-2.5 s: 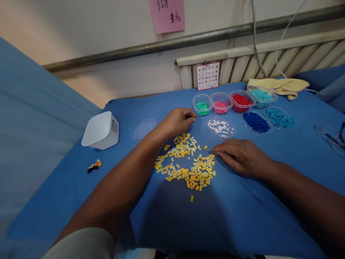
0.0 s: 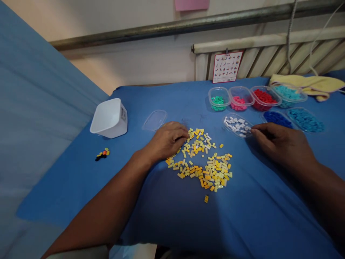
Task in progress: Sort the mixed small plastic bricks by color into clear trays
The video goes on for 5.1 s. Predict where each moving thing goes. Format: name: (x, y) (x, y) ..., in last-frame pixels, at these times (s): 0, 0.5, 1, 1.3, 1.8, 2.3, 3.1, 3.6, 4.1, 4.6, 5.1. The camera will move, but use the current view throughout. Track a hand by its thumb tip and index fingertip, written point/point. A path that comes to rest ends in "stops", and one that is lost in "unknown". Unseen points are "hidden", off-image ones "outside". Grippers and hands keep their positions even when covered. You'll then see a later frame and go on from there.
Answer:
small white brick: hidden hidden hidden hidden (183, 141) (195, 144) (222, 151) (229, 145) (250, 127) hidden hidden
left hand: (187, 138)/(190, 140) (186, 140)/(191, 137) (184, 142)/(185, 143) (184, 143)/(188, 142) (186, 143)/(188, 142) (181, 144)/(188, 142) (226, 154)/(223, 150) (227, 159)/(231, 146) (210, 142)/(214, 136) (194, 130)/(197, 124) (187, 137)/(192, 135)
right hand: (253, 133)/(251, 130) (252, 136)/(249, 133) (249, 139)/(246, 136) (246, 142)/(241, 141) (242, 147)/(237, 146) (241, 150)/(235, 147) (225, 156)/(223, 154) (231, 147)/(230, 146) (251, 130)/(250, 128) (249, 127)/(246, 125) (247, 138)/(241, 133)

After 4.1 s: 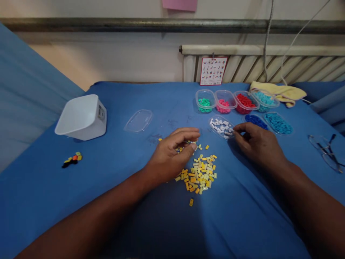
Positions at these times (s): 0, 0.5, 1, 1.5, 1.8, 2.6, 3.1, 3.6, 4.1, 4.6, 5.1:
small white brick: hidden hidden hidden hidden (180, 140) (227, 129) hidden hidden hidden hidden hidden
small white brick: hidden hidden hidden hidden hidden hidden hidden hidden hidden (185, 154) (194, 155)
left hand: (196, 146)/(200, 140) (180, 134)/(183, 127) (173, 140)/(179, 138) (176, 142)/(177, 140) (183, 142)/(181, 141) (182, 136)/(185, 135) (179, 150)/(182, 153) (179, 150)/(181, 152) (186, 153)/(187, 154) (184, 154)/(183, 157) (185, 154)/(183, 157)
right hand: (234, 134)/(233, 131) (233, 130)/(230, 128) (231, 141)/(226, 136) (223, 153)/(216, 150) (216, 157)/(210, 153) (229, 133)/(226, 127) (226, 145)/(222, 141) (225, 147)/(220, 145) (223, 150)/(218, 147) (222, 151)/(217, 149) (218, 156)/(212, 153)

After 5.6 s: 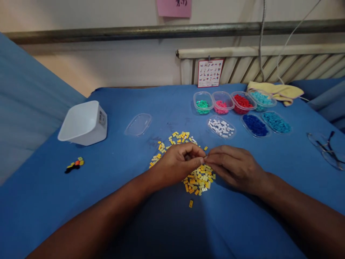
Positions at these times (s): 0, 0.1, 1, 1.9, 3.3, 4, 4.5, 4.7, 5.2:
small white brick: (204, 159) (203, 159) (230, 123) hidden hidden hidden hidden hidden hidden
small white brick: hidden hidden hidden hidden hidden (195, 153) (217, 130) hidden hidden
left hand: (206, 161)/(204, 161) (206, 160)/(204, 160) (201, 156)/(207, 153) (182, 142)/(187, 137) (187, 151)/(195, 147) (187, 154)/(191, 154) (189, 154)/(192, 153) (194, 155)/(200, 154) (189, 147)/(194, 142)
right hand: (208, 167)/(204, 163) (207, 166)/(204, 162) (232, 126)/(227, 122) (231, 133)/(222, 127) (202, 165)/(191, 158) (200, 170)/(191, 160) (218, 140)/(214, 131) (214, 149)/(209, 142) (220, 139)/(218, 137)

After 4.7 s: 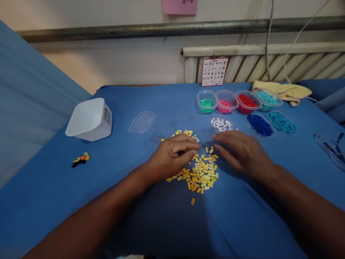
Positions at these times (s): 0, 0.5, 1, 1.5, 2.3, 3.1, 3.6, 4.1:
small white brick: hidden hidden hidden hidden hidden (207, 155) (226, 128) hidden
left hand: (197, 153)/(203, 152) (192, 145)/(197, 140) (180, 137)/(184, 134) (192, 146)/(192, 142) (189, 147)/(190, 147) (204, 162)/(209, 163) (192, 144)/(196, 139) (198, 152)/(201, 145)
right hand: (217, 148)/(211, 140) (223, 138)/(221, 135) (234, 133)/(228, 129) (220, 149)/(214, 148) (213, 157)/(206, 155) (212, 158)/(206, 154) (228, 133)/(224, 131) (221, 142)/(215, 140)

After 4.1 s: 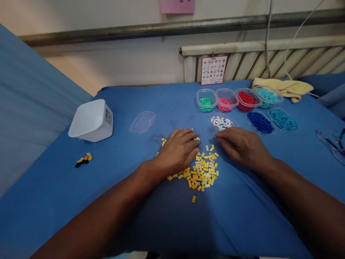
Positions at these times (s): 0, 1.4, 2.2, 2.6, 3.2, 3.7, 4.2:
left hand: (199, 151)/(201, 144) (194, 147)/(193, 147) (195, 147)/(200, 144) (197, 147)/(199, 139) (198, 147)/(196, 143) (212, 159)/(220, 152) (192, 140)/(195, 135)
right hand: (221, 140)/(215, 138) (222, 139)/(218, 134) (219, 140)/(217, 140) (233, 127)/(229, 126) (215, 148)/(211, 148) (211, 151)/(209, 146) (231, 127)/(228, 123)

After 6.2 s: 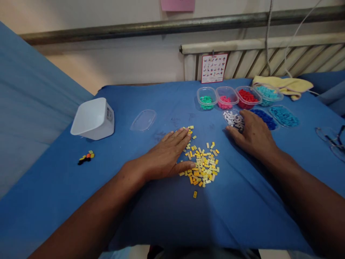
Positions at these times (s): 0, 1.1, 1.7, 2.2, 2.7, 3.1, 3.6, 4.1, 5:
clear plastic lid: (143, 120) (143, 120) (143, 120) (143, 120) (143, 120) (143, 120) (143, 120) (159, 118) (206, 135)
pile of yellow bricks: (195, 160) (190, 150) (192, 154) (198, 153) (195, 149) (194, 156) (186, 157) (189, 156) (189, 156)
left hand: (197, 169)/(193, 137) (203, 168)/(210, 155) (187, 155)/(178, 136) (214, 150)/(208, 131) (211, 170)/(201, 144) (206, 144)/(198, 128) (172, 134)/(172, 125) (150, 126)/(152, 117) (203, 124)/(205, 120)
right hand: (227, 128)/(236, 111) (218, 144)/(211, 135) (217, 161)/(212, 150) (223, 144)/(215, 141) (219, 155)/(210, 154) (214, 158)/(204, 147) (207, 173)/(192, 159) (218, 143)/(210, 139) (224, 152)/(214, 151)

